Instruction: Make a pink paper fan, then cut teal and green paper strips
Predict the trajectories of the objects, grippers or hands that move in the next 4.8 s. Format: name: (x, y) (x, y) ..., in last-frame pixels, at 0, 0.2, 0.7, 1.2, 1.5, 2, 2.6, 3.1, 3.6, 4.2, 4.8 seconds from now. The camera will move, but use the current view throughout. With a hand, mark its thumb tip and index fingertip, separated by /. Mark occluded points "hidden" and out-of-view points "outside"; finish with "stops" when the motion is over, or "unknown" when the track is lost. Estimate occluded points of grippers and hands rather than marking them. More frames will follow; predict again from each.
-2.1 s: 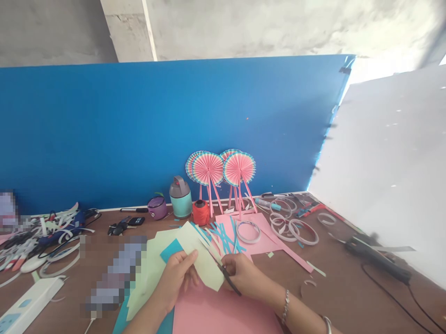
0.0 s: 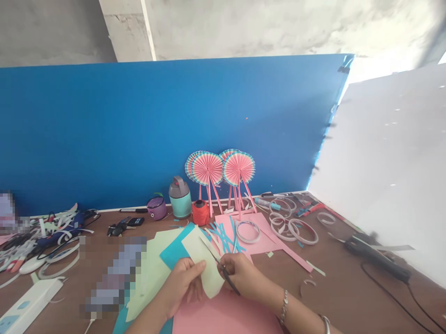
narrow pale green paper piece: (204, 262) (204, 261) (207, 267) (208, 269) (209, 269) (209, 269) (197, 257) (183, 239) (181, 240) (184, 240) (186, 240)
left hand: (209, 261)/(207, 287) (210, 261)/(206, 289) (213, 265)/(213, 295) (215, 268)/(214, 297) (215, 269)/(216, 299) (215, 269)/(211, 300) (201, 252)/(197, 264) (191, 246)/(189, 261) (185, 243)/(184, 259) (191, 245)/(188, 260) (191, 247)/(189, 261)

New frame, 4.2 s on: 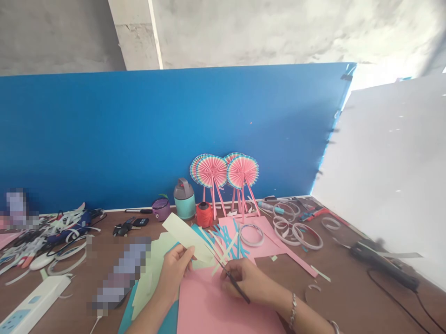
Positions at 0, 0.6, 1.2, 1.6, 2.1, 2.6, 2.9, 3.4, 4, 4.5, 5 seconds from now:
narrow pale green paper piece: (190, 240) (191, 241) (192, 241) (190, 240) (192, 241) (192, 242) (192, 242) (196, 243) (195, 243) (199, 247) (199, 247)
left hand: (196, 245)/(193, 260) (196, 247)/(194, 262) (196, 247)/(194, 261) (196, 247)/(194, 262) (196, 248)/(194, 261) (196, 247)/(194, 261) (196, 247)/(194, 262) (197, 246)/(192, 264) (200, 248)/(195, 268) (204, 252)/(197, 273) (204, 252)/(196, 273)
right hand: (226, 290)/(223, 285) (226, 288)/(222, 284) (226, 289)/(223, 285) (227, 288)/(223, 285) (229, 288)/(224, 286) (232, 287)/(227, 288) (235, 287)/(228, 288) (230, 287)/(224, 285) stops

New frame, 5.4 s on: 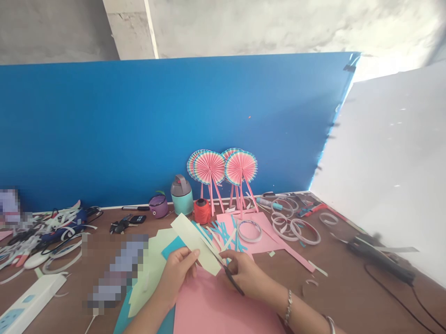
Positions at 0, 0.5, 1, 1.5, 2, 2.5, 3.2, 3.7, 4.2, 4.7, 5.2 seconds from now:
narrow pale green paper piece: (197, 244) (197, 245) (202, 253) (204, 256) (204, 255) (203, 255) (207, 264) (209, 268) (213, 276) stops
left hand: (201, 249)/(193, 269) (198, 246)/(192, 263) (201, 249)/(194, 269) (204, 251)/(198, 270) (204, 252)/(197, 271) (204, 252)/(198, 271) (198, 247)/(190, 268) (201, 249)/(192, 269) (206, 253)/(202, 272) stops
right hand: (225, 281)/(216, 263) (225, 279)/(217, 264) (220, 278)/(216, 257) (218, 276)/(215, 256) (217, 271)/(215, 257) (217, 275)/(214, 261) (220, 280)/(215, 257) (222, 280)/(215, 258) (219, 278)/(215, 256) (225, 284)/(215, 254) (222, 280)/(215, 252)

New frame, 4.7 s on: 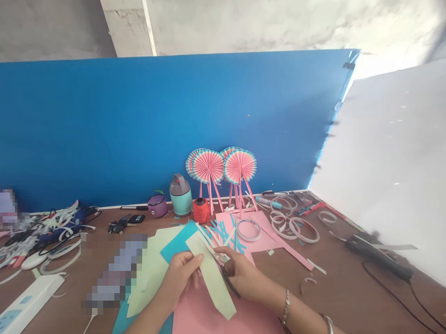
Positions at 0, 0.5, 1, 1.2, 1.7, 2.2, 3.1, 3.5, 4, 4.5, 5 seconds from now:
narrow pale green paper piece: (212, 276) (212, 276) (212, 276) (212, 276) (215, 283) (210, 272) (184, 240) stops
left hand: (206, 253)/(200, 273) (207, 254)/(200, 273) (207, 254)/(199, 273) (207, 254)/(198, 273) (211, 258)/(205, 277) (204, 252)/(198, 271) (187, 240)/(187, 256) stops
right hand: (224, 283)/(213, 253) (220, 279)/(214, 252) (217, 276)/(213, 252) (216, 272)/(213, 253) (218, 277)/(214, 253) (217, 267)/(216, 255) (219, 278)/(215, 264) (221, 284)/(214, 275) stops

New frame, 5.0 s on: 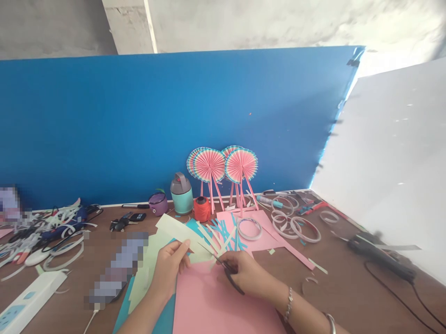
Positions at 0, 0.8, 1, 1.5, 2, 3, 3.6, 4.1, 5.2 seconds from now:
narrow pale green paper piece: (185, 238) (186, 237) (186, 238) (187, 238) (192, 241) (198, 248) (199, 248) (203, 254) (204, 255)
left hand: (191, 240)/(190, 256) (191, 240)/(191, 254) (191, 240)/(191, 254) (191, 241)/(191, 255) (197, 244)/(195, 261) (203, 249)/(195, 268) (195, 242)/(193, 257) (197, 245)/(193, 262) (201, 248)/(197, 264)
right hand: (223, 280)/(218, 275) (226, 278)/(221, 274) (226, 277)/(222, 275) (227, 277)/(220, 277) (226, 277)/(219, 277) (230, 279)/(222, 277) (226, 277)/(226, 281) (221, 274)/(222, 278) (218, 271)/(223, 280)

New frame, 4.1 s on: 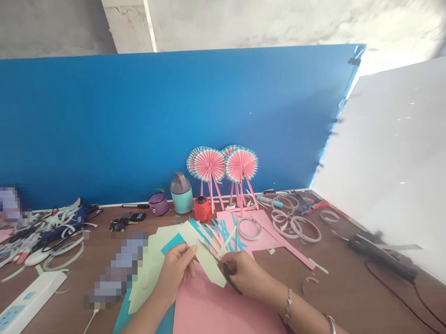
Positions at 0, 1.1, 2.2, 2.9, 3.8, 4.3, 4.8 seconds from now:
black-handled scissors: (222, 263) (222, 263) (222, 262) (222, 263) (222, 262) (230, 249) (229, 254)
narrow pale green paper piece: (203, 254) (204, 255) (205, 262) (207, 265) (208, 271) (207, 261) (202, 248)
left hand: (197, 245)/(193, 262) (201, 248)/(197, 264) (200, 245)/(201, 257) (200, 247)/(200, 262) (205, 252)/(204, 268) (194, 242)/(194, 259) (199, 244)/(198, 259)
right hand: (221, 274)/(222, 278) (219, 271)/(224, 280) (221, 279)/(221, 279) (223, 281)/(219, 279) (222, 279)/(219, 277) (224, 260)/(220, 253) (226, 270)/(221, 255)

